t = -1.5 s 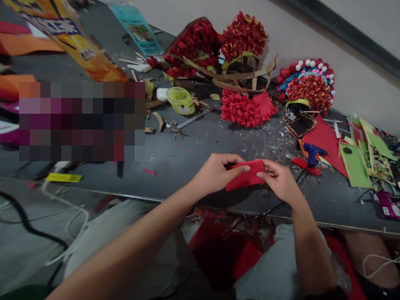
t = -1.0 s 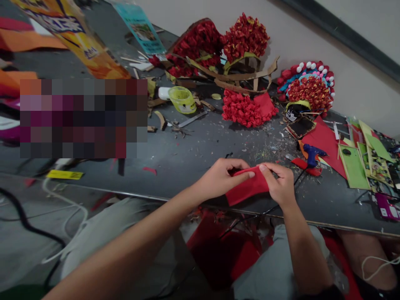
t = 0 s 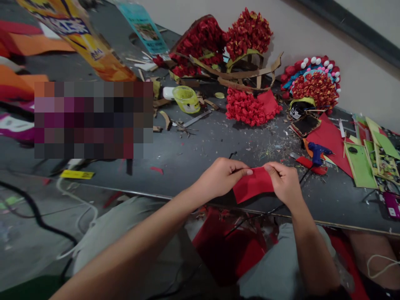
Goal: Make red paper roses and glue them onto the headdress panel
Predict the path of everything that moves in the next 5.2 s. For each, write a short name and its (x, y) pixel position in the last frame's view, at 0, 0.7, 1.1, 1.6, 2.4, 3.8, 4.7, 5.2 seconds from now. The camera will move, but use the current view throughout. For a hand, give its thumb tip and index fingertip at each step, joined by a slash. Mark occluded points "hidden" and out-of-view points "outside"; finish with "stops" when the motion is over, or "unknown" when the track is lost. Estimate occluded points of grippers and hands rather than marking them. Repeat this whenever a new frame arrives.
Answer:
red paper sheet: (254, 184) (256, 174) (245, 171) (240, 162) (250, 180) (256, 164) (255, 169) (257, 169)
left hand: (251, 170)/(251, 178) (248, 168)/(249, 170) (237, 158)/(236, 169) (229, 147)/(228, 160) (245, 167)/(239, 182) (236, 153)/(236, 155) (258, 186)/(253, 151) (249, 181)/(251, 150)
right hand: (267, 165)/(261, 170) (270, 167)/(264, 166) (248, 177)/(245, 178) (240, 190)/(243, 204) (264, 167)/(258, 174) (269, 176)/(271, 185) (263, 181)/(266, 183) (276, 173)/(272, 179)

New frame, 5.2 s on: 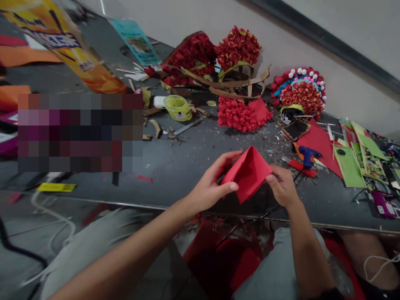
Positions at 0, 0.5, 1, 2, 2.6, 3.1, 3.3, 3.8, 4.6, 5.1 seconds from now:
red paper sheet: (248, 173) (241, 163) (239, 163) (239, 162) (246, 179) (254, 168) (253, 163) (253, 157) (246, 165) (249, 158)
left hand: (239, 184)/(242, 154) (204, 151)/(234, 153) (211, 151)/(237, 151) (219, 146)/(242, 155) (240, 162)/(248, 165) (242, 172)/(248, 159) (243, 171)/(244, 163) (239, 158)/(233, 152) (228, 155)/(219, 142) (228, 171)/(228, 157)
right hand: (266, 176)/(264, 182) (274, 164)/(274, 149) (252, 194)/(266, 149) (255, 184)/(252, 160) (262, 173)/(251, 165) (269, 172)/(259, 158) (272, 163)/(266, 157) (276, 154)/(264, 154) (278, 165)/(280, 151) (277, 164)/(278, 156)

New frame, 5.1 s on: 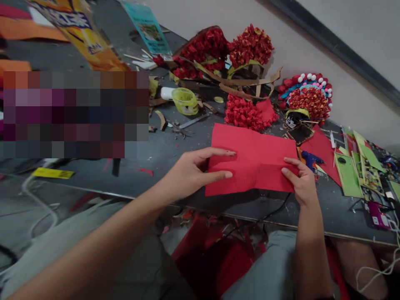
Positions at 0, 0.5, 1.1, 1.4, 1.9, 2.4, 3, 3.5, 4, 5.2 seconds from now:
red paper sheet: (254, 160) (255, 157) (248, 163) (250, 171) (248, 162) (255, 176) (251, 160) (264, 157) (259, 155) (262, 167)
left hand: (234, 172)/(234, 158) (221, 154)/(221, 158) (235, 169)/(242, 168) (246, 176)/(249, 178) (227, 152)/(231, 156) (249, 175)/(250, 176) (235, 156)/(234, 165) (255, 188)/(248, 153) (241, 159)/(241, 161) (257, 196)/(253, 172)
right hand: (281, 169)/(282, 160) (285, 163)/(283, 163) (267, 170)/(263, 170) (259, 177)/(252, 177) (292, 167)/(284, 166) (272, 176)/(263, 177) (302, 168)/(294, 167) (253, 178)/(251, 185) (278, 169)/(276, 174) (255, 189)/(263, 184)

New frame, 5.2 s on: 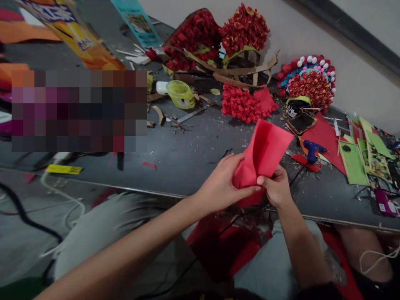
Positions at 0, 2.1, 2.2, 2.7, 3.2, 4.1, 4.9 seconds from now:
red paper sheet: (261, 157) (236, 194) (241, 184) (264, 156) (258, 169) (251, 172) (250, 146)
left hand: (257, 185)/(253, 162) (234, 176)/(238, 176) (230, 170)/(236, 174) (255, 159)/(253, 164) (247, 159)/(245, 164) unknown
right hand: (254, 178)/(263, 174) (301, 177)/(295, 190) (306, 177)/(300, 191) (269, 163)/(261, 157) (266, 162)/(260, 162) (266, 163)/(263, 164) (320, 156)/(302, 139)

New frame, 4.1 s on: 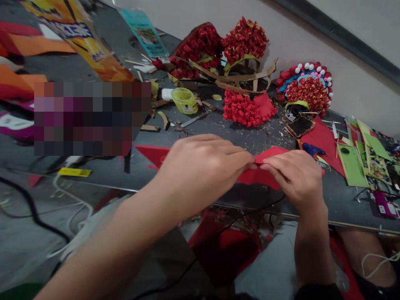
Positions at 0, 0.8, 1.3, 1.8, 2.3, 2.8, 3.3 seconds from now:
red paper sheet: (251, 173) (250, 148) (267, 141) (275, 123) (272, 132) (271, 136) (269, 128)
right hand: (265, 165)/(262, 165) (316, 157)/(300, 141) (267, 152)/(264, 156) (300, 142)/(297, 139) (303, 142)/(318, 122) (306, 143)/(308, 130) (296, 148)/(299, 136)

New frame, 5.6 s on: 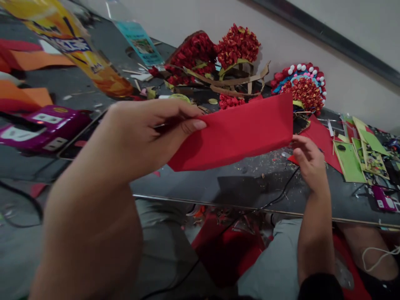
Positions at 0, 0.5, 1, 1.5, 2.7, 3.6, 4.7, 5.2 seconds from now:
red paper sheet: (239, 132) (249, 141) (263, 148) (265, 136) (268, 156) (255, 133) (239, 125) (229, 143)
right hand: (294, 147)/(290, 140) (272, 157)/(269, 154) (284, 154)/(283, 148) (303, 139)/(306, 137) (281, 161)/(273, 162) (321, 159)/(313, 129) (277, 148)/(290, 126) (273, 148)/(265, 138)

